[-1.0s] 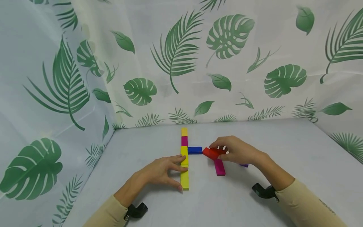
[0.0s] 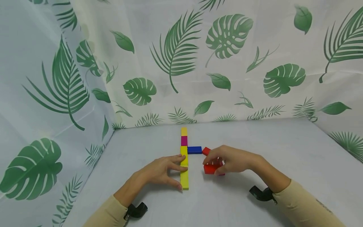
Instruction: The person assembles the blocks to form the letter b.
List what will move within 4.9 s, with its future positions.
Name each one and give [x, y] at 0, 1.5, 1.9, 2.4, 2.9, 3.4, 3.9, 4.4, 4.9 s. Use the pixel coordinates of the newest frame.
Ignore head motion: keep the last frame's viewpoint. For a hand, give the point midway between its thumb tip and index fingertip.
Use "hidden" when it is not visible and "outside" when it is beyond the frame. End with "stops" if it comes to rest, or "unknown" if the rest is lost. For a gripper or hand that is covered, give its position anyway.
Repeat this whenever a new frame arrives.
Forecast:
red rectangular block: [212, 169] [212, 180] [212, 181] [213, 182] [214, 182] stops
right hand: [215, 169] [214, 182] [215, 184] [214, 185] [215, 184] [216, 184] [214, 173] [220, 158] [230, 153]

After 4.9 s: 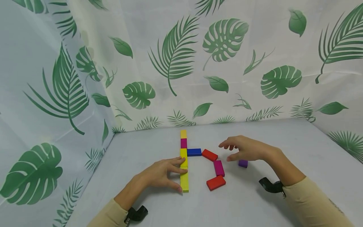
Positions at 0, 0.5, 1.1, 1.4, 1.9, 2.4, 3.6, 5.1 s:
purple rectangular block: [243, 163] [243, 163] [243, 160] [243, 159] [237, 156] [233, 153] [217, 153] [202, 171]
right hand: [228, 154] [235, 156] [241, 160] [244, 162] [238, 159] [234, 155] [219, 155] [202, 171]

